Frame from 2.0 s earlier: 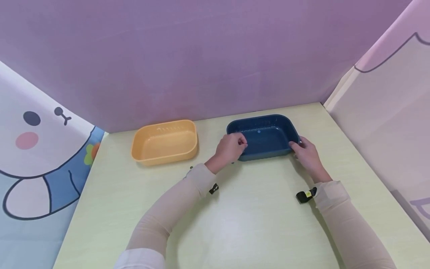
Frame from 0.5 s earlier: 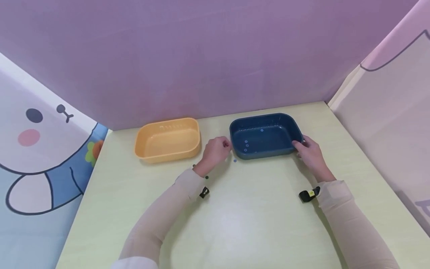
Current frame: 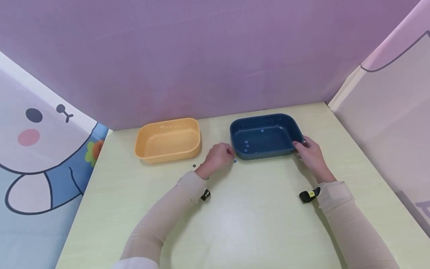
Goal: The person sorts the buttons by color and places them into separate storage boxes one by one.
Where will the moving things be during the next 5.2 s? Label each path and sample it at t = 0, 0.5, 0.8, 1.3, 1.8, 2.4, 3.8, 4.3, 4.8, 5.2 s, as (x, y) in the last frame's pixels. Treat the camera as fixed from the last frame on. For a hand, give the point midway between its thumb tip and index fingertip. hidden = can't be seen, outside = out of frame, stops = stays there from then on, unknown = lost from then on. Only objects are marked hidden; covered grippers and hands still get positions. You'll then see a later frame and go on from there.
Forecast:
small blue button: (235, 161) hidden hidden hidden hidden hidden (228, 144) (232, 142) (234, 141) (242, 140)
left hand: (232, 157) (235, 160) (233, 162) (233, 162) (230, 164) (229, 160) (227, 144) (231, 140) (236, 141) (243, 140)

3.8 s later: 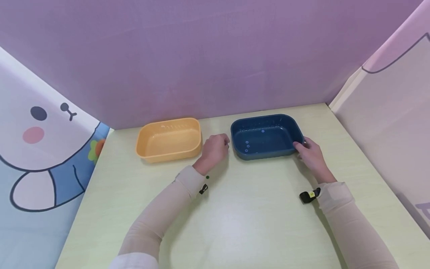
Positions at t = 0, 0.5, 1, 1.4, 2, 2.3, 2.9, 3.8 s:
small blue button: (228, 144) (232, 142) (235, 140) (242, 140) (250, 139) (253, 140) (254, 144) (256, 150)
left hand: (227, 143) (232, 140) (236, 141) (243, 140) (252, 142) (254, 141) (257, 140) (246, 137)

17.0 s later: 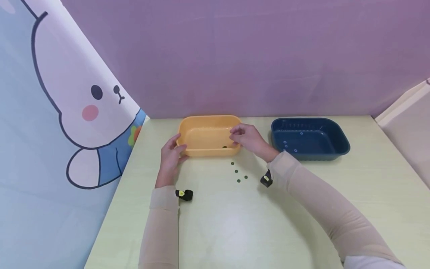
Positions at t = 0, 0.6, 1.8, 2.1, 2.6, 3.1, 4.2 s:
small dark green button: (236, 171) (236, 171) (236, 171) (236, 171) (236, 171) (236, 170) (229, 166)
right hand: (229, 135) (231, 139) (235, 168) (235, 170) (235, 171) (236, 172) (227, 168)

